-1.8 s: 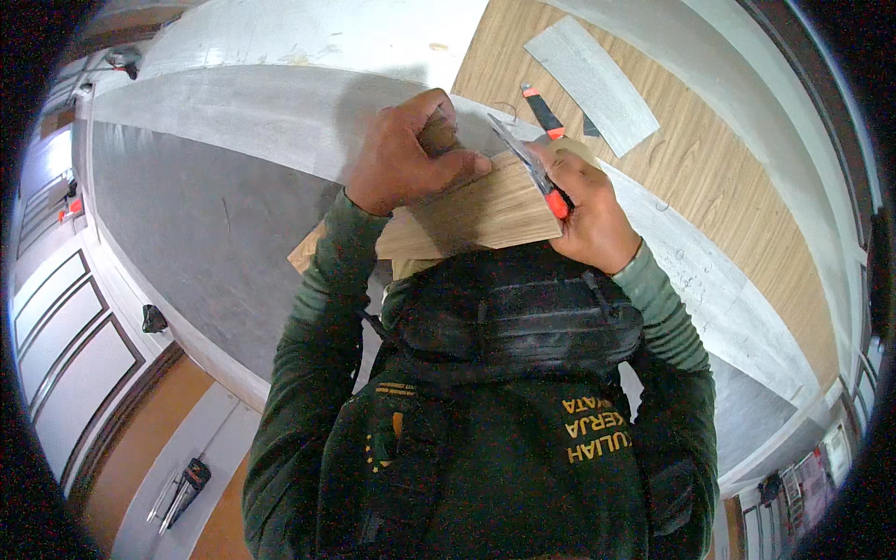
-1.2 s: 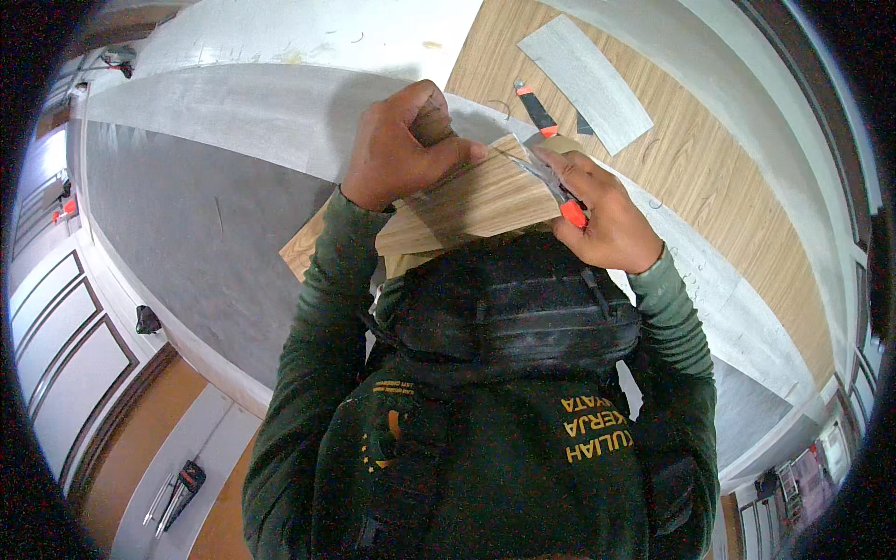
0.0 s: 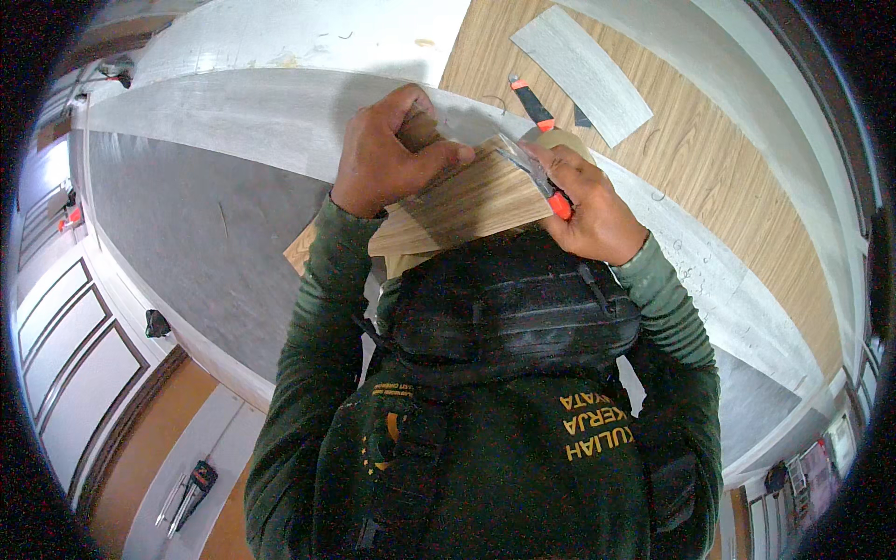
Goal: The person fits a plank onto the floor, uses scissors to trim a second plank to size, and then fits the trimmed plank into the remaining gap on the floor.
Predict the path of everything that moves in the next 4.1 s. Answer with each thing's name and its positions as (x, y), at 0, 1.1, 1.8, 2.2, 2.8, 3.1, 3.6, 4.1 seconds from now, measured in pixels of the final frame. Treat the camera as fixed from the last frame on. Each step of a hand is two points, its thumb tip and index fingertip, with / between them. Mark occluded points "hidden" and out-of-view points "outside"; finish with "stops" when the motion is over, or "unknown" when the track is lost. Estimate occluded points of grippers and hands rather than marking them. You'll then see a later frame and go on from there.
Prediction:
red-handled scissors: (539, 175) (548, 165) (555, 157) (560, 158) (563, 162) (563, 160) (567, 159) (580, 163)
left hand: (467, 151)/(423, 130) (480, 138)/(436, 116) (490, 136)/(447, 105) (493, 135)/(453, 90) (502, 139)/(456, 108) (503, 134)/(456, 103) (511, 135)/(469, 99) (524, 145)/(484, 101)
right hand: (548, 210)/(524, 144) (536, 209)/(521, 155) (552, 200)/(536, 150) (553, 195)/(538, 153) (549, 189)/(541, 154) (551, 191)/(541, 154) (557, 187)/(547, 149) (560, 195)/(558, 153)

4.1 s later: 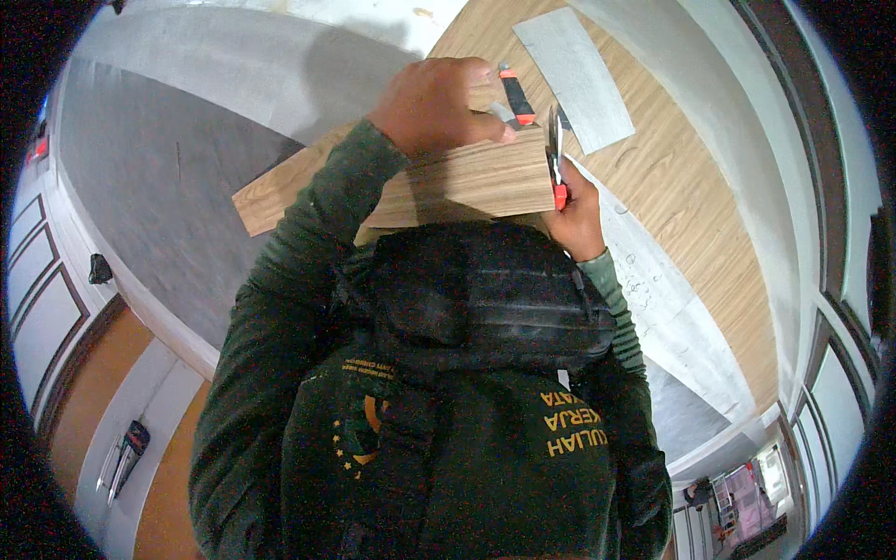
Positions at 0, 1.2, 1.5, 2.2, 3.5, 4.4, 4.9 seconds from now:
long wood-grain vinyl plank: (402, 179) (402, 179) (402, 181) (403, 178) (411, 173) (419, 146) (377, 124)
red-handled scissors: (556, 164) (553, 174) (552, 175) (550, 170) (550, 168) (626, 189) (586, 200)
left hand: (505, 136)/(474, 84) (510, 135)/(491, 83) (510, 139)/(494, 85) (507, 138)/(494, 84) (512, 134)/(494, 78) (498, 98)/(475, 72) (470, 58)/(447, 42)
right hand: (529, 191)/(535, 150) (542, 205)/(537, 164) (541, 207)/(538, 161) (536, 201)/(536, 163) (524, 193)/(528, 161) (592, 181)/(619, 175) (594, 166)/(614, 157)

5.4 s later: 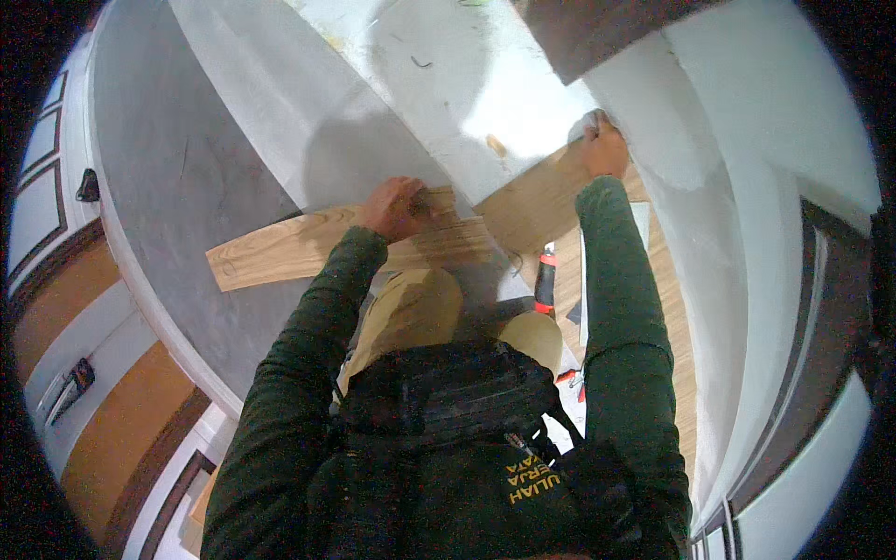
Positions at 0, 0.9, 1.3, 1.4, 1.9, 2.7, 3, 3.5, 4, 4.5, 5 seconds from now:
long wood-grain vinyl plank: (350, 241) (327, 245) (330, 242) (330, 242) (330, 242) (330, 242) (330, 242) (330, 242) (330, 242) (332, 245) (418, 183)
black and orange utility knife: (545, 281) (545, 281) (539, 276) (543, 272) (485, 222) (446, 178) (448, 184) (473, 182) (499, 207) (568, 280) (569, 277)
left hand: (429, 215)/(419, 196) (403, 198)/(384, 199) (445, 163)/(411, 153) (445, 162)/(412, 152) (398, 180)/(380, 162) (403, 184)/(384, 163) (401, 184)/(383, 162) (400, 181)/(384, 161) (405, 185)/(380, 160) (393, 205)/(374, 193) (508, 102)/(479, 101)
right hand: (589, 125)/(597, 119) (593, 233)/(599, 230) (547, 275)/(565, 260) (542, 278)/(561, 261) (496, 235)/(506, 213) (472, 188)/(480, 166) (474, 192)/(482, 171) (492, 195)/(516, 163) (509, 217)/(526, 195) (562, 291)/(583, 272) (549, 297)/(561, 280)

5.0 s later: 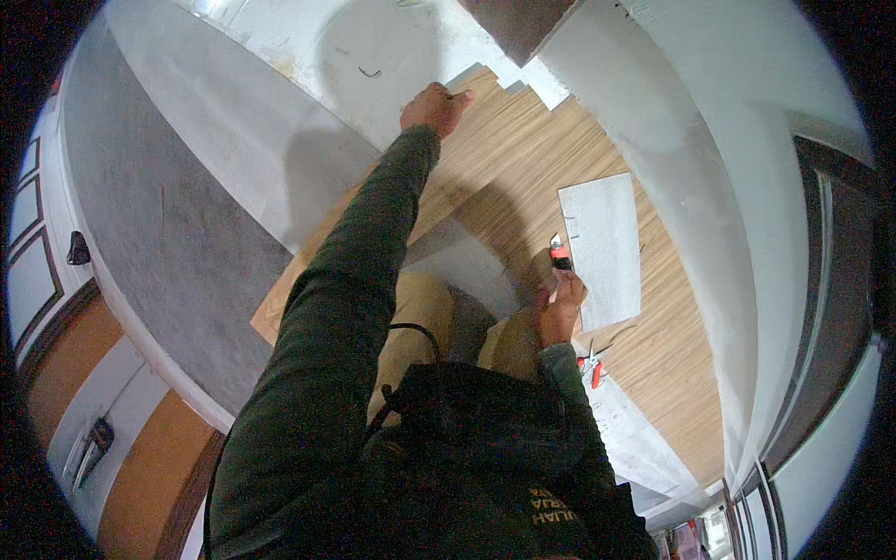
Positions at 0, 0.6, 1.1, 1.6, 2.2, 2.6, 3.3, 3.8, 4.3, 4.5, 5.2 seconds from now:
long wood-grain vinyl plank: (392, 196) (404, 180) (406, 176) (411, 172) (408, 187) (408, 203) (409, 202) (413, 191) (403, 190) (401, 197) (402, 203)
left hand: (470, 97)/(442, 101) (483, 79)/(453, 86) (481, 79)/(451, 83) (486, 77)/(451, 76) (396, 174)/(362, 153) (384, 225)/(351, 204) (385, 220)/(358, 203) (376, 214)/(350, 200) (370, 208)/(348, 201) (375, 195)/(348, 182) (380, 195)/(352, 178)
right hand: (546, 289)/(555, 270) (540, 285)/(550, 268) (539, 285)/(548, 268) (531, 277)/(534, 259) (496, 166)/(515, 126) (502, 160)/(523, 121) (504, 160)/(525, 125) (497, 159)/(521, 123) (495, 158)/(518, 121) (499, 156)/(522, 121) (515, 148)/(537, 120)

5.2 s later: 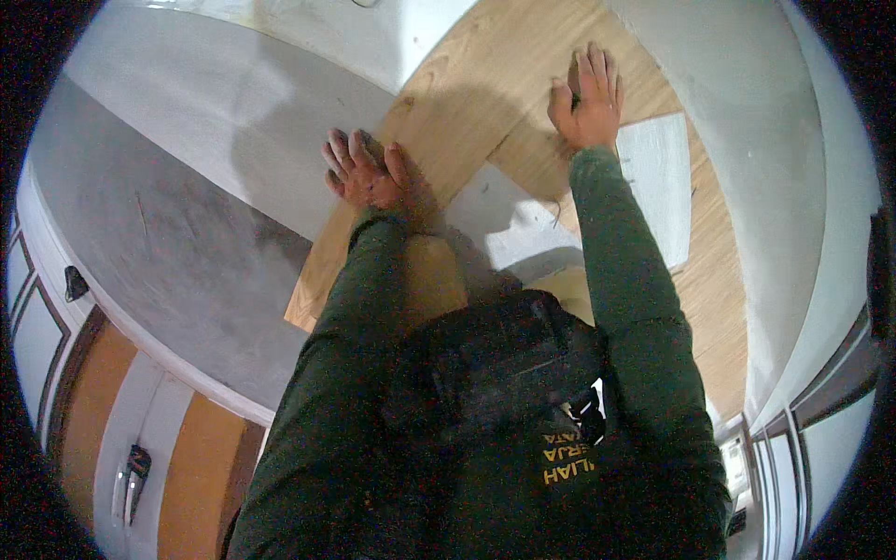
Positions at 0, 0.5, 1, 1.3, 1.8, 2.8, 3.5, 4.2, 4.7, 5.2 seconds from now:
long wood-grain vinyl plank: (420, 154) (420, 133) (415, 134) (411, 139) (428, 130) (425, 137) (426, 138) (434, 134) (427, 133) hidden
left hand: (393, 149)/(356, 134) (463, 175)/(416, 112) (458, 173)/(422, 103) (455, 169)/(427, 105) (464, 176)/(430, 106) (467, 179)/(435, 105) (475, 181)/(444, 109) (472, 182)/(444, 111) (462, 178)/(430, 105) unknown
right hand: (556, 81)/(578, 50) (538, 81)/(571, 47) (538, 78)/(569, 44) (535, 79)/(569, 45) (537, 82)/(569, 50) (542, 84)/(572, 48) (549, 86)/(577, 50) (545, 88)/(575, 51) (538, 82)/(569, 47) (535, 80)/(566, 45)

